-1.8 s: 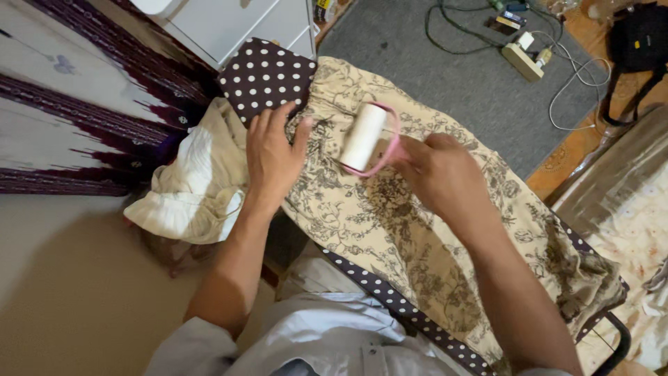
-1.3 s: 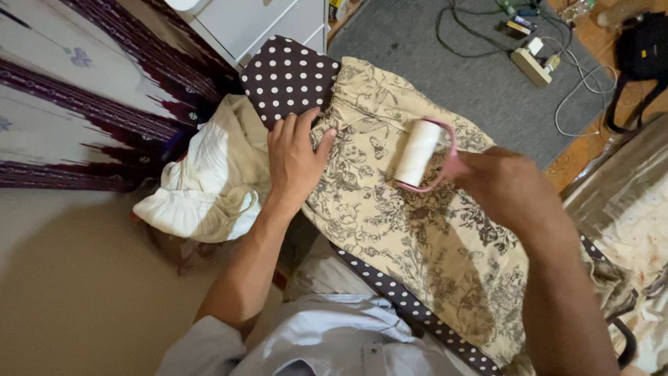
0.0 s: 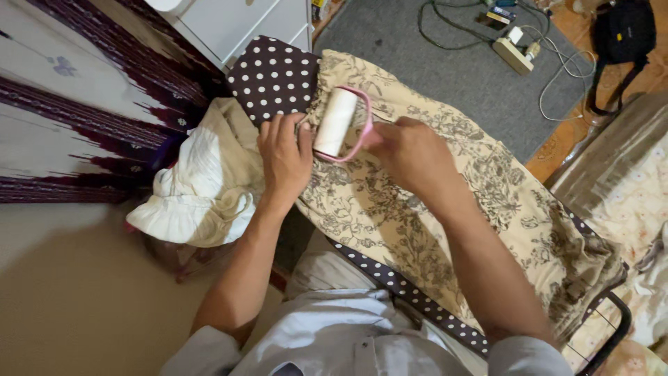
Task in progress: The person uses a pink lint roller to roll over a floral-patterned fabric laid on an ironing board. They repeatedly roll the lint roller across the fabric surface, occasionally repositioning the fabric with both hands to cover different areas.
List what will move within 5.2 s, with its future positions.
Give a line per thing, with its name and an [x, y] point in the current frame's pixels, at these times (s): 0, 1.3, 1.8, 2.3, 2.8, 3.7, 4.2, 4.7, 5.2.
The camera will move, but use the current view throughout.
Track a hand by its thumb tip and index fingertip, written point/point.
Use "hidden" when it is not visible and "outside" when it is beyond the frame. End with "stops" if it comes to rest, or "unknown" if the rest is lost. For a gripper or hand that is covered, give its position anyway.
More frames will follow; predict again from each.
pink lint roller: [349, 126] [460, 157] [424, 146] [499, 179] [490, 178] [520, 196] [521, 199] [552, 238] [509, 253]
left hand: [307, 127]/[303, 117] [397, 159]/[400, 135] [384, 153]/[389, 122] [413, 162]/[408, 131] [452, 173]/[451, 147] [454, 184]/[454, 151] [459, 203]/[455, 153] [458, 208]/[454, 155] [432, 214]/[433, 165]
right hand: [367, 144]/[372, 141] [487, 173]/[481, 157] [448, 163]/[446, 146] [527, 199]/[524, 181] [510, 198]/[509, 183] [539, 222]/[536, 209] [538, 225]/[539, 211] [573, 261]/[572, 248] [530, 282]/[534, 260]

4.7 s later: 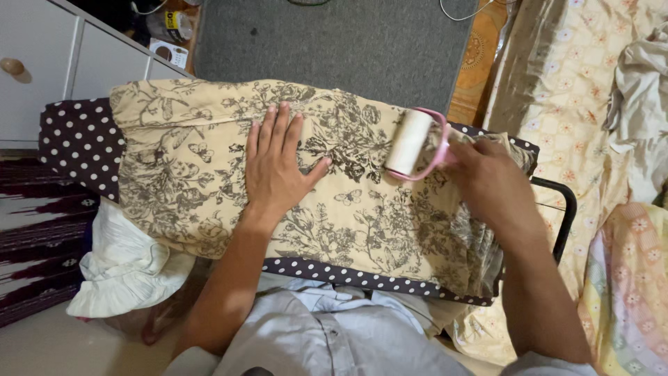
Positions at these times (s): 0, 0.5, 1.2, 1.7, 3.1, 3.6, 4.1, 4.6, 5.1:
pink lint roller: [423, 147] [387, 183] [438, 197] [401, 192] [446, 206] [322, 168] [305, 164] [260, 163] [256, 163]
left hand: [328, 161]/[297, 113] [301, 181]/[279, 134] [298, 189]/[280, 145] [366, 217]/[368, 185] [354, 220]/[336, 179] [277, 208]/[250, 173] [202, 199]/[158, 173] [184, 200]/[145, 179] [187, 193]/[141, 177]
right hand: [445, 162]/[446, 147] [414, 201]/[412, 178] [462, 219]/[463, 197] [429, 214]/[430, 191] [474, 221]/[471, 205] [346, 180]/[343, 165] [325, 174]/[328, 161] [278, 175]/[284, 162] [275, 174]/[280, 158]

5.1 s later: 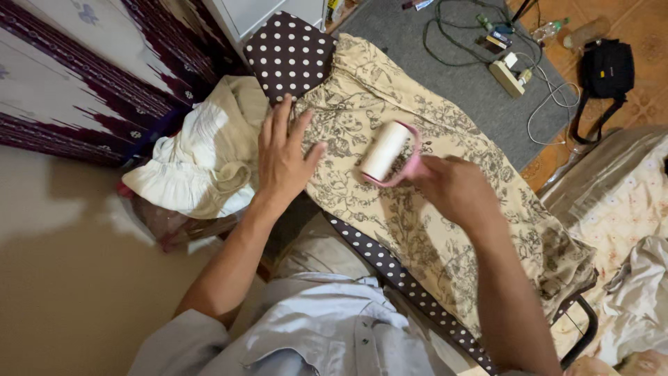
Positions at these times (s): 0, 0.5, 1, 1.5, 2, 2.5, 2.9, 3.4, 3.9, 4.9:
pink lint roller: [397, 158] [365, 135] [355, 128] [361, 134] [349, 118] [367, 140] [337, 158] [333, 174] [345, 204] [339, 224]
beige floral-patterned garment: [433, 183] [433, 183] [425, 172] [425, 172] [425, 169] [422, 168] [425, 189] [422, 210] [414, 241] [367, 361]
left hand: [324, 146]/[308, 111] [300, 129]/[287, 106] [291, 122]/[288, 118] [294, 125]/[287, 119] [293, 124]/[290, 119] [294, 126]/[289, 123] [288, 130]/[289, 132] [289, 172]/[290, 179] [294, 182]/[287, 179] [310, 204]/[319, 184]
right hand: [412, 176]/[414, 166] [383, 158]/[386, 142] [366, 147]/[377, 130] [373, 157]/[381, 138] [361, 141]/[372, 125] [377, 166]/[388, 166] [346, 185]/[352, 167] [347, 197]/[352, 186] [358, 227]/[367, 210] [352, 249]/[360, 229]

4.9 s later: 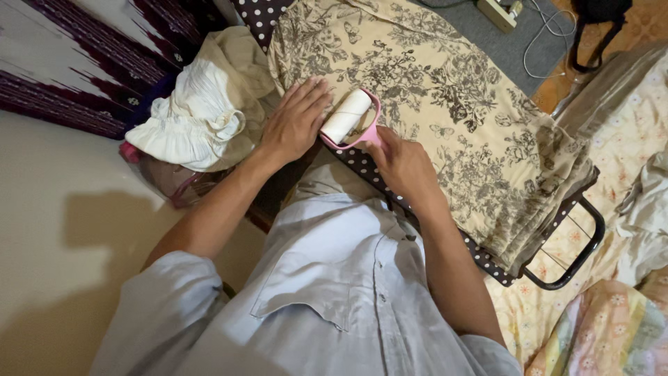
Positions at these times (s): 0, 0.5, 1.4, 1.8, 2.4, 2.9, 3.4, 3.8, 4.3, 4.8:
pink lint roller: [355, 123] [384, 155] [358, 144] [395, 173] [364, 146] [352, 132] [335, 118] [299, 91] [320, 106] [338, 121]
beige floral-patterned garment: [428, 107] [428, 107] [428, 107] [428, 107] [428, 107] [428, 107] [371, 72] [383, 85] [399, 101] [408, 113]
left hand: [322, 116]/[329, 93] [324, 125]/[321, 93] [326, 128]/[333, 104] [328, 135]/[332, 104] [333, 120]/[343, 103] [292, 95]/[293, 89] [258, 69]/[257, 62] [248, 64]/[247, 58] [247, 59]/[245, 54] [317, 88]/[316, 81]
right hand: [371, 145]/[376, 129] [397, 173]/[403, 160] [372, 164]/[380, 155] [411, 196]/[414, 180] [377, 168]/[385, 152] [369, 155]/[372, 143] [352, 138]/[354, 123] [315, 113]/[323, 99] [333, 128]/[342, 114] [357, 143]/[359, 132]

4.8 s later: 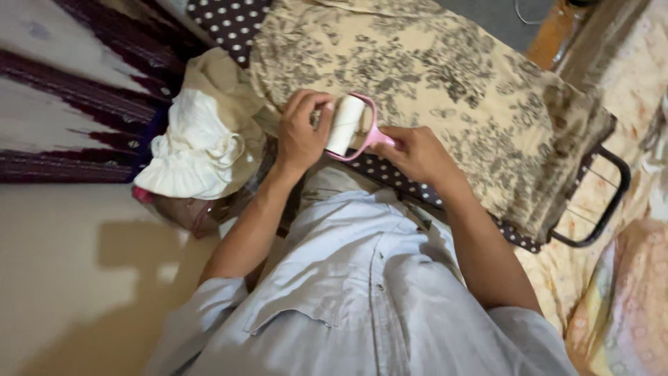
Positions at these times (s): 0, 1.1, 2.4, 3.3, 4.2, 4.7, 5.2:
pink lint roller: [356, 129] [452, 191] [484, 188] [492, 193] [556, 221] [614, 204] [609, 190]
left hand: [329, 105]/[327, 99] [410, 161]/[411, 118] [446, 170]/[444, 124] [434, 164]/[430, 118] [528, 204]/[552, 169] [619, 230]/[653, 197] [627, 222]/[656, 189]
right hand: [380, 147]/[379, 134] [484, 218]/[484, 204] [519, 213]/[521, 201] [532, 216]/[524, 210] [596, 256]/[595, 245] [642, 228]/[657, 225] [638, 213]/[656, 211]

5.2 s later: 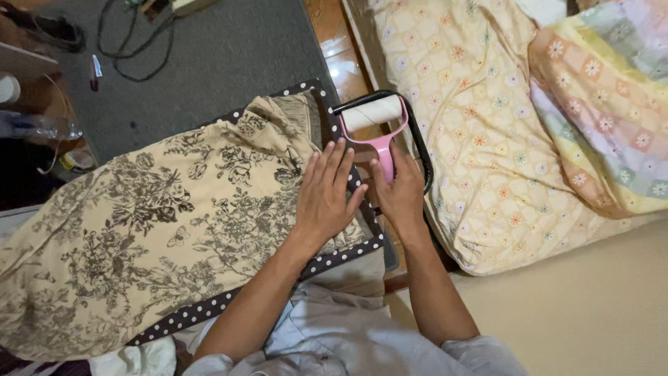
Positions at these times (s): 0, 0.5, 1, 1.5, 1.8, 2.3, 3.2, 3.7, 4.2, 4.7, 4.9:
beige floral-patterned garment: [172, 228] [172, 228] [172, 228] [172, 228] [180, 231] [173, 243] [162, 248] [161, 250] [166, 245] stops
left hand: [365, 188]/[348, 149] [361, 190]/[348, 155] [160, 217]/[138, 202] [75, 193]/[59, 180] [69, 187]/[68, 183] [71, 225]/[71, 220] [69, 320]/[70, 315] [126, 304]/[112, 293] [163, 286]/[156, 272] [152, 288]/[145, 273] [157, 290]/[147, 273]
right hand: [375, 162]/[391, 141] [374, 170]/[406, 142] [263, 186]/[263, 155] [142, 168]/[126, 140] [118, 154]/[119, 148] [138, 204]/[141, 198] [120, 225]/[113, 217] [143, 283]/[147, 267] [125, 194]/[139, 187] [200, 201]/[213, 205] [234, 218]/[243, 220]

